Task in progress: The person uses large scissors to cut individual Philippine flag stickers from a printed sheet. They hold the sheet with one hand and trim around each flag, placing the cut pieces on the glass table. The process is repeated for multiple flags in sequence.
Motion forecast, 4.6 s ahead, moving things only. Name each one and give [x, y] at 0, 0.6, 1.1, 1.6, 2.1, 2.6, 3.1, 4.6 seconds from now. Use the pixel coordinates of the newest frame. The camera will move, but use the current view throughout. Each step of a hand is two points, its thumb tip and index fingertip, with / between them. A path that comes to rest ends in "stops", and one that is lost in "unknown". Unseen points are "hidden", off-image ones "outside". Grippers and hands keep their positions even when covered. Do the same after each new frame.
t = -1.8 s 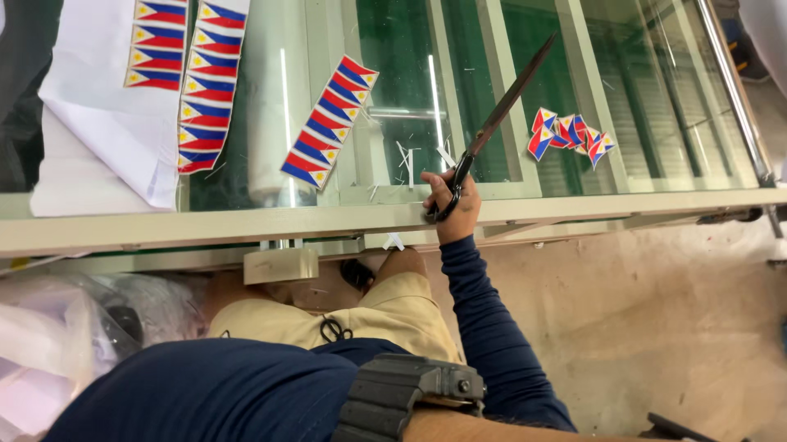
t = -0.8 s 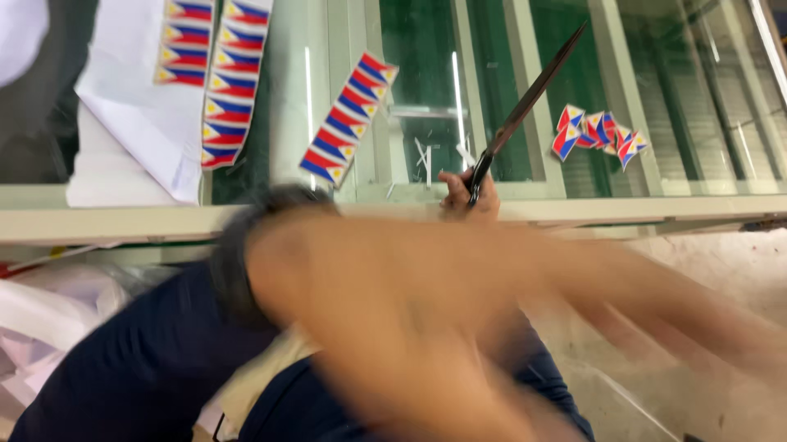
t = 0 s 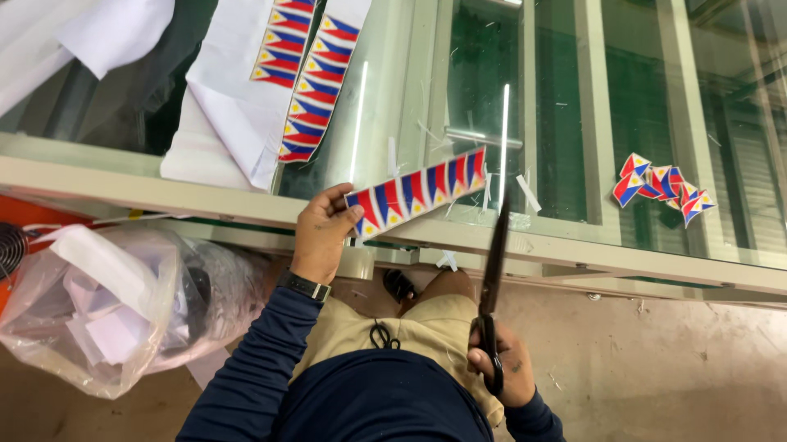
large black scissors: [491, 295] [451, 311] [445, 308] [427, 276] [426, 277] [426, 277] [424, 279] [423, 264]
short strip of Philippine flag stickers: [416, 193] [398, 208] [436, 192] [449, 189] [451, 191] [449, 193] stops
left hand: [357, 206]/[352, 189] [371, 252]/[374, 249] [393, 227]/[397, 236] [402, 210]/[405, 215] [406, 214]/[406, 221] [405, 213]/[403, 224] [404, 212]/[404, 223] [401, 203]/[408, 220]
right hand: [472, 350]/[474, 340] [460, 367]/[451, 358] [470, 368]/[455, 364] [440, 325]/[427, 326] [439, 320]/[427, 324] [440, 318]/[431, 325] [436, 322]/[430, 330] [435, 306]/[429, 317]

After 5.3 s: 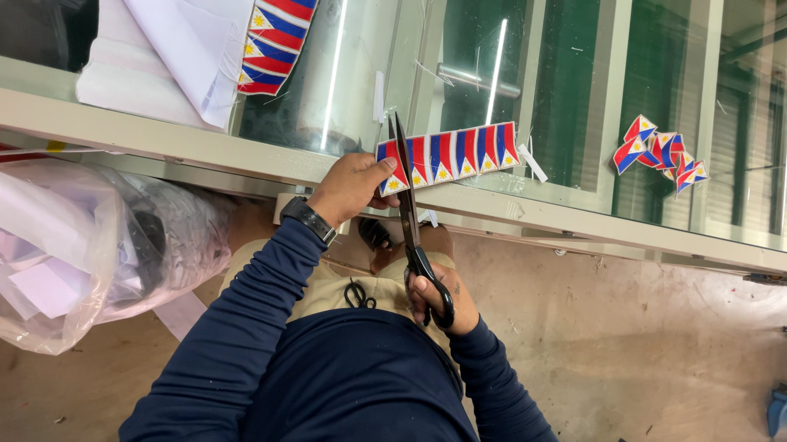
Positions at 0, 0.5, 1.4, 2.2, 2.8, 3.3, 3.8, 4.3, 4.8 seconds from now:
large black scissors: [409, 231] [467, 193] [485, 233] [489, 257] [489, 258] [489, 259] [559, 200] [482, 220] [449, 249]
short strip of Philippine flag stickers: [448, 156] [503, 160] stops
single Philippine flag sticker: hidden [394, 220] [467, 115] [500, 149] [508, 151] [510, 160] [459, 216] [424, 158] [424, 127]
left hand: [391, 160]/[397, 180] [401, 227]/[381, 234] [487, 130]/[494, 129] [528, 160]/[520, 143] [533, 163]/[525, 148] [536, 174]/[530, 158] [464, 240]/[473, 226] [427, 178]/[438, 180] [427, 147]/[416, 159]
right hand: [420, 277]/[414, 290] [435, 261]/[443, 242] [486, 341]/[446, 278] [486, 366]/[448, 297] [482, 363]/[454, 311] [472, 362]/[455, 319] [483, 285]/[493, 255] [475, 307]/[455, 267] [466, 353]/[433, 298]

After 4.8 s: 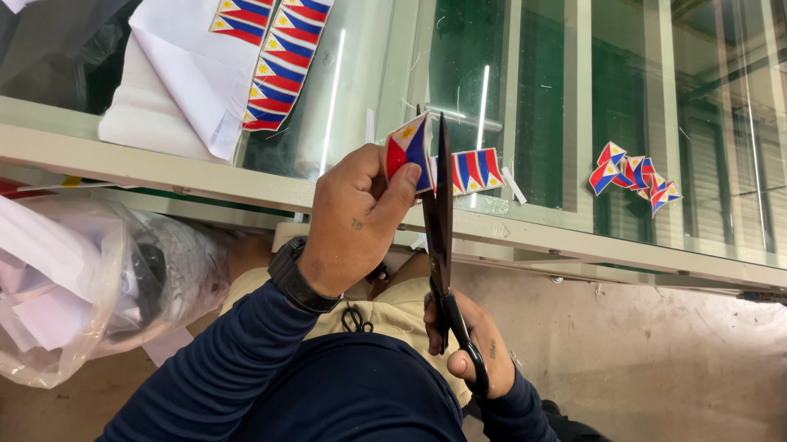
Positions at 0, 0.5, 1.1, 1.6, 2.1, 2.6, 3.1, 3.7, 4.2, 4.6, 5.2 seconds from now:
large black scissors: [440, 268] [443, 268] [442, 269] [447, 273] [448, 271] [450, 268] [452, 263] [458, 262] [452, 268] stops
single Philippine flag sticker: [411, 155] [419, 155] [419, 157] [424, 161] [424, 160] [425, 168] [432, 177] [441, 182] [434, 193] [438, 203] [437, 206]
left hand: [414, 171]/[405, 183] [424, 170]/[412, 179] [424, 174]/[413, 184] [428, 178]/[415, 195] [429, 178]/[418, 196] [428, 180]/[434, 185] [436, 193]/[436, 200] [444, 196]/[434, 210] [441, 169]/[441, 183] [447, 180]/[446, 193] [445, 179]/[449, 199]
right hand: [459, 364]/[428, 318] [459, 364]/[431, 321] [453, 362]/[433, 326] [454, 367]/[439, 331] [454, 366]/[444, 332] [471, 368]/[438, 321] [471, 363]/[436, 312] [466, 361]/[446, 321] [474, 370]/[439, 322] [474, 369]/[439, 321] [460, 363]/[446, 327]

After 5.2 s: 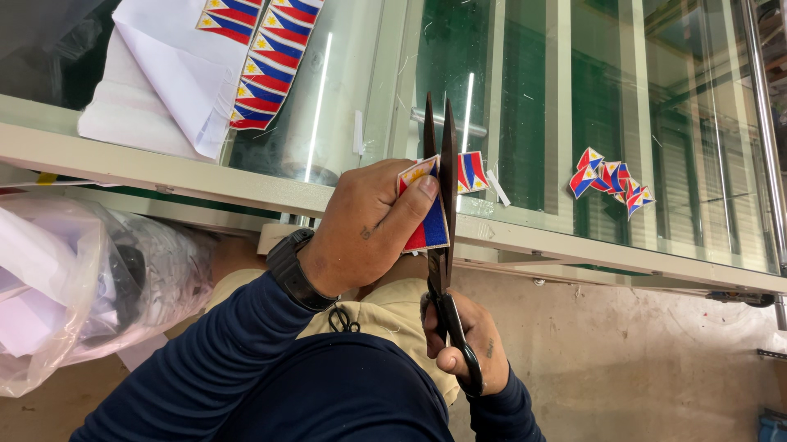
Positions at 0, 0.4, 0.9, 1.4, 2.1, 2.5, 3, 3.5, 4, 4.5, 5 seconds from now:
large black scissors: [440, 268] [439, 269] [519, 217] [514, 177] [628, 215] [531, 255] [477, 244] [418, 290] [395, 262] stops
short strip of Philippine flag stickers: [469, 172] [469, 172] [469, 172] [469, 172] [444, 178] [443, 142] [396, 140] [405, 126] [406, 169] [412, 174] [415, 178]
single Philippine flag sticker: [423, 205] [423, 207] [411, 238] [423, 254] [594, 161] stops
left hand: [430, 177]/[434, 197] [430, 179]/[431, 199] [435, 233]/[418, 245] [395, 282]/[374, 271] [380, 190]/[366, 162] [375, 178]/[370, 166] [338, 174]/[342, 158] [350, 169]/[353, 167] [371, 204]/[370, 205] [371, 203]/[369, 200] [378, 201]/[372, 203]
right hand: [446, 360]/[432, 326] [444, 361]/[434, 330] [459, 287]/[471, 263] [467, 236]/[484, 220] [584, 216]/[581, 227] [478, 282]/[487, 280] [432, 286]/[445, 278] [440, 351]/[421, 341] [417, 322]/[398, 317] stops

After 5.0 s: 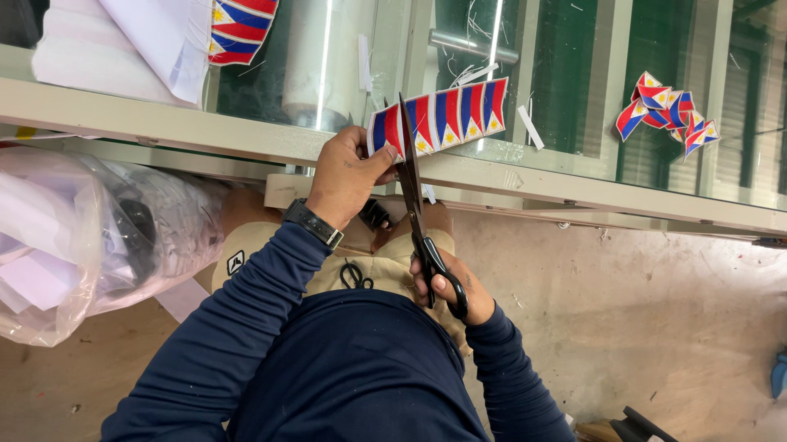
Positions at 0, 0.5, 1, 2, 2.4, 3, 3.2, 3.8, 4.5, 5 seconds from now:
large black scissors: [416, 216] [417, 216] [423, 218] [407, 223] [409, 222] [405, 207] [405, 206] [404, 204] [508, 72] [556, 59]
short strip of Philippine flag stickers: [438, 120] [443, 120] [448, 115] [425, 136] [426, 137] [428, 142] [428, 142] [426, 141] [453, 129] [453, 129]
single Philippine flag sticker: hidden hidden hidden hidden hidden hidden hidden hidden [406, 192] [422, 167]
left hand: [392, 146]/[386, 148] [393, 147]/[389, 147] [397, 144]/[395, 143] [378, 137]/[380, 143] [379, 139]/[383, 143] [381, 144]/[389, 147] [381, 145]/[389, 148] [380, 142]/[391, 147] [400, 204]/[404, 184] [432, 240]/[443, 162]
right hand: [435, 278]/[415, 270] [437, 279]/[417, 272] [433, 282]/[425, 276] [421, 280]/[416, 287] [426, 278]/[413, 279] [424, 259]/[407, 262] [421, 259]/[408, 263] [418, 254]/[416, 266] [443, 175]/[460, 146] [454, 176]/[472, 146]

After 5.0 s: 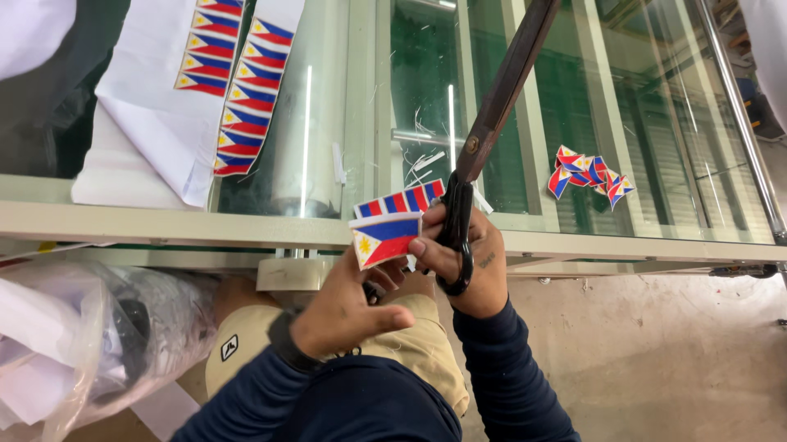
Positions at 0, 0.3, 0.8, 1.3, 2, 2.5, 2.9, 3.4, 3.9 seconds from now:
large black scissors: [472, 153] [444, 213] [421, 273] [424, 282] [433, 284] [434, 286] [433, 284] [428, 283] [476, 200]
single Philippine flag sticker: [386, 239] [358, 215] [358, 196] [374, 198] [394, 202] [394, 203] [393, 202] [387, 198] [406, 263]
left hand: [397, 293]/[401, 234] [379, 215]/[390, 206] [379, 193]/[381, 178] [400, 195]/[395, 181] [415, 201]/[409, 188] [415, 201]/[410, 189] [414, 200]/[411, 187] [410, 198]/[409, 183] [412, 280]/[413, 277]
right hand: [414, 244]/[426, 220] [406, 302]/[418, 275] [452, 374]/[410, 329] [448, 385]/[412, 333] [452, 391]/[420, 338] [447, 389]/[425, 345] [439, 380]/[428, 347] [437, 373]/[431, 346] [429, 280]/[440, 256]

